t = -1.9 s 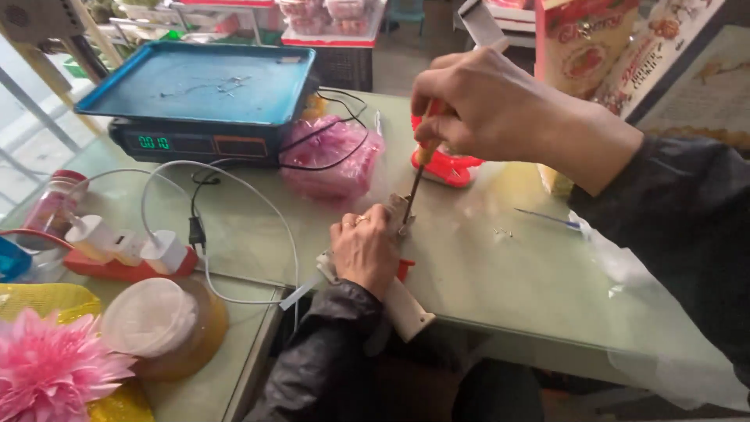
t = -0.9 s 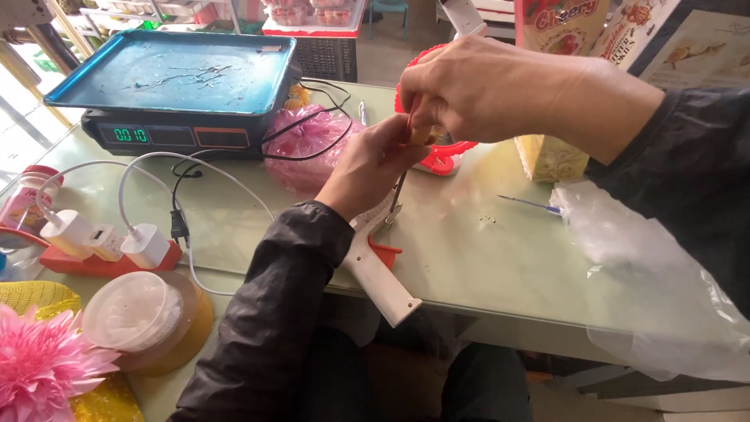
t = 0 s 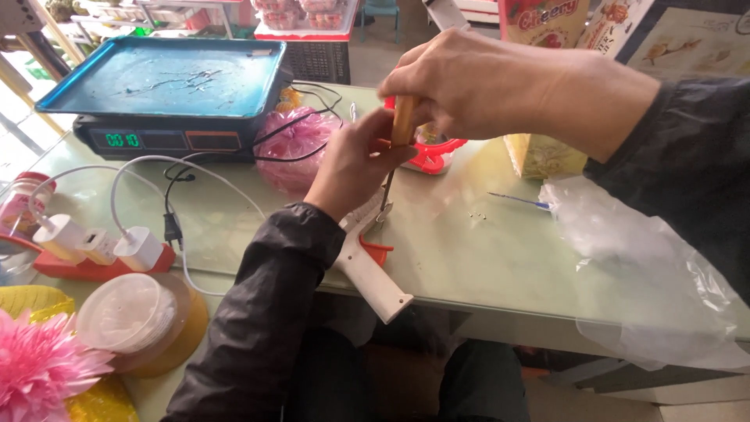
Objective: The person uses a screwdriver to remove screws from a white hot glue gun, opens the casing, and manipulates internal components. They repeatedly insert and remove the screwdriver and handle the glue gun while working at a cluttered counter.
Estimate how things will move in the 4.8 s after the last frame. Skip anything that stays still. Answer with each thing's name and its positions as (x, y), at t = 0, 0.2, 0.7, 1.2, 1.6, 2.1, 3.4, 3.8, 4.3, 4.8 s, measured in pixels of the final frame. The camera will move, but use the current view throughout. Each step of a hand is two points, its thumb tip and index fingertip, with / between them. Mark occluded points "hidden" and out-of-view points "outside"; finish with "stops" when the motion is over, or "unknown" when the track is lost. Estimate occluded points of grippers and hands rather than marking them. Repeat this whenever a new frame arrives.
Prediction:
screwdriver with yellow and red handle: (398, 143) (395, 142) (399, 150) (401, 150) (397, 142) (412, 146) (399, 145) (403, 146) (412, 153) (512, 141)
left hand: (414, 153)/(409, 139) (418, 157)/(390, 143) (419, 156)/(414, 131) (419, 158)/(410, 140) (419, 160)/(390, 149) (417, 153)/(419, 149) (419, 166)/(404, 147) (414, 162)/(403, 163) (437, 173)/(408, 161) (389, 201)/(390, 197)
right hand: (421, 124)/(399, 113) (416, 121)/(430, 110) (430, 121)/(425, 125) (446, 109)/(428, 117) (444, 115)/(433, 102) (445, 132)/(410, 119) (407, 104)/(410, 97) (425, 120)/(379, 80) (409, 143)/(410, 130) (578, 144)/(555, 111)

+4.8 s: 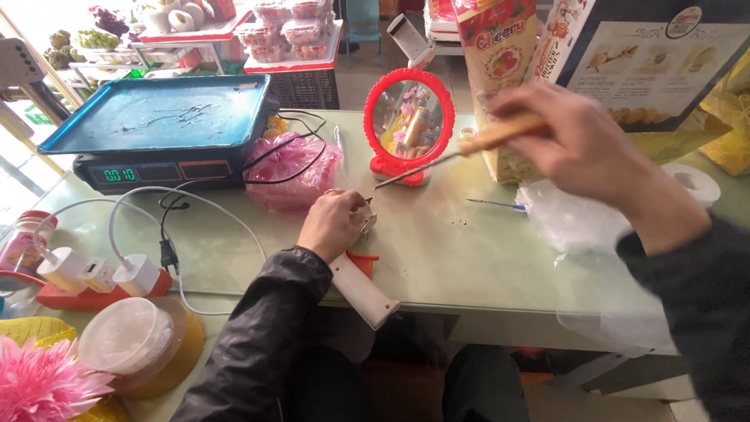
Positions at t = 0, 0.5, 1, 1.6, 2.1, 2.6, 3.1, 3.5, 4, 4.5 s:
white hot glue gun: (352, 272) (352, 272) (352, 272) (352, 272) (318, 264) (373, 264) (394, 261) (380, 259) (357, 265) (353, 308)
screwdriver with yellow and red handle: (466, 149) (534, 218) (554, 223) (515, 233) (523, 238) stops
left hand: (363, 212)/(365, 209) (439, 228)/(432, 208) (448, 229)/(448, 209) (292, 263)/(275, 250) (324, 306)/(307, 251) (400, 301)/(403, 263) (410, 290)/(406, 253) (396, 261)/(390, 230) (347, 275)/(334, 268) (366, 355)/(354, 327)
right hand: (510, 146)/(488, 119) (580, 224)/(575, 203) (600, 236)/(613, 213) (511, 256)/(510, 240) (375, 314)/(382, 278) (405, 305)/(421, 251) (414, 293)/(434, 244) (415, 279)/(431, 226) (436, 298)/(435, 255) (455, 313)/(440, 278)

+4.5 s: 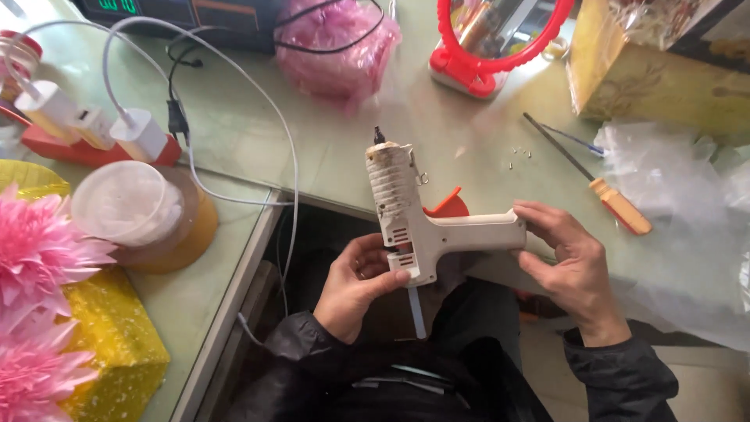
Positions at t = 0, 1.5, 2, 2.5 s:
white hot glue gun: (420, 225) (428, 251) (429, 253) (444, 242)
screwdriver with yellow and red handle: (595, 183) (678, 185) (635, 154) (580, 114)
left hand: (408, 276)/(393, 243) (425, 321)/(411, 247) (432, 321)/(423, 250) (448, 296)/(439, 247)
right hand: (518, 252)/(516, 210) outside/(746, 186) unknown

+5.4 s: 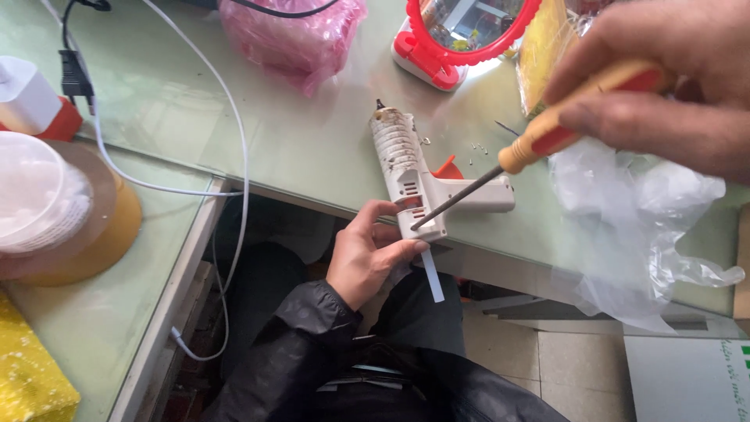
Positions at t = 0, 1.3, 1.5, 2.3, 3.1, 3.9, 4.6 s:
white hot glue gun: (424, 183) (425, 181) (425, 179) (417, 182) (415, 179) (416, 186) (399, 182)
screwdriver with yellow and red handle: (516, 156) (497, 152) (487, 160) (476, 189) (521, 185) (523, 208) (542, 200)
left hand: (424, 245)/(406, 219) (433, 243)/(409, 226) (429, 239)/(405, 210) (450, 224)/(441, 223) (470, 225)/(456, 220) (478, 233)/(473, 230) (487, 242)/(470, 231)
right hand: (571, 112)/(548, 98) (504, 131)/(502, 139) (503, 127)/(490, 153) (498, 163)/(504, 130) (534, 142)/(594, 119) (603, 171)/(538, 202) (561, 179)/(636, 143)

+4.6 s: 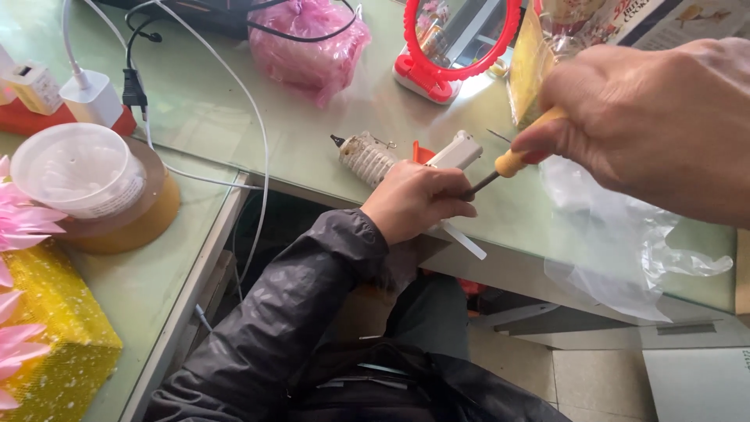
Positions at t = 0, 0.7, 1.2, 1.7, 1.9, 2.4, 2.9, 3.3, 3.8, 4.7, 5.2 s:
white hot glue gun: (398, 164) (384, 169) (390, 165) (414, 165) (415, 163) (420, 161) (417, 158) (421, 173) (426, 170) (426, 174) (423, 178)
screwdriver with yellow and red handle: (510, 163) (511, 148) (520, 146) (516, 146) (498, 150) (508, 135) (508, 135) (509, 172) (496, 169) (496, 173) (486, 188)
left hand: (473, 212)/(459, 204) (468, 204)/(456, 192) (419, 204)/(440, 185) (412, 211)/(443, 191) (412, 206)/(440, 193) (428, 208)/(440, 194) (410, 203)/(440, 189) (429, 222)/(447, 216) (442, 216)/(446, 214) (431, 217)/(454, 203) (430, 219)/(454, 203)
right hand: (520, 142)/(576, 112) (534, 123)/(537, 125) (630, 107)/(563, 115) (526, 138)/(561, 114) (540, 109)/(530, 117) (532, 100)/(496, 85) (523, 127)/(497, 83) (537, 110)/(501, 114) (505, 154)/(499, 104) (561, 117)/(554, 134) (549, 122)/(555, 154)

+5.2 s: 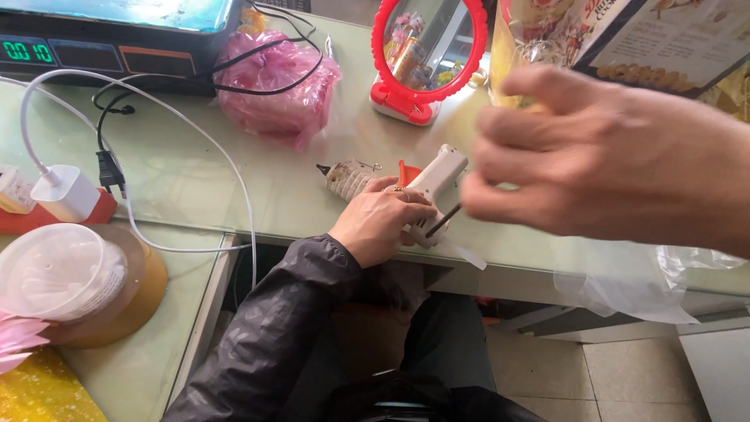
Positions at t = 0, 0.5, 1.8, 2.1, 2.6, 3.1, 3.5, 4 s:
white hot glue gun: (404, 195) (417, 198) (417, 208) stops
screwdriver with yellow and red handle: (455, 210) hidden (563, 220) stops
left hand: (411, 241)/(433, 222) (405, 237)/(442, 226) (336, 341)/(318, 309) (328, 318)/(314, 317) (331, 314)/(315, 311) (330, 314)/(316, 313) (327, 327)/(320, 317) (326, 329)/(321, 311)

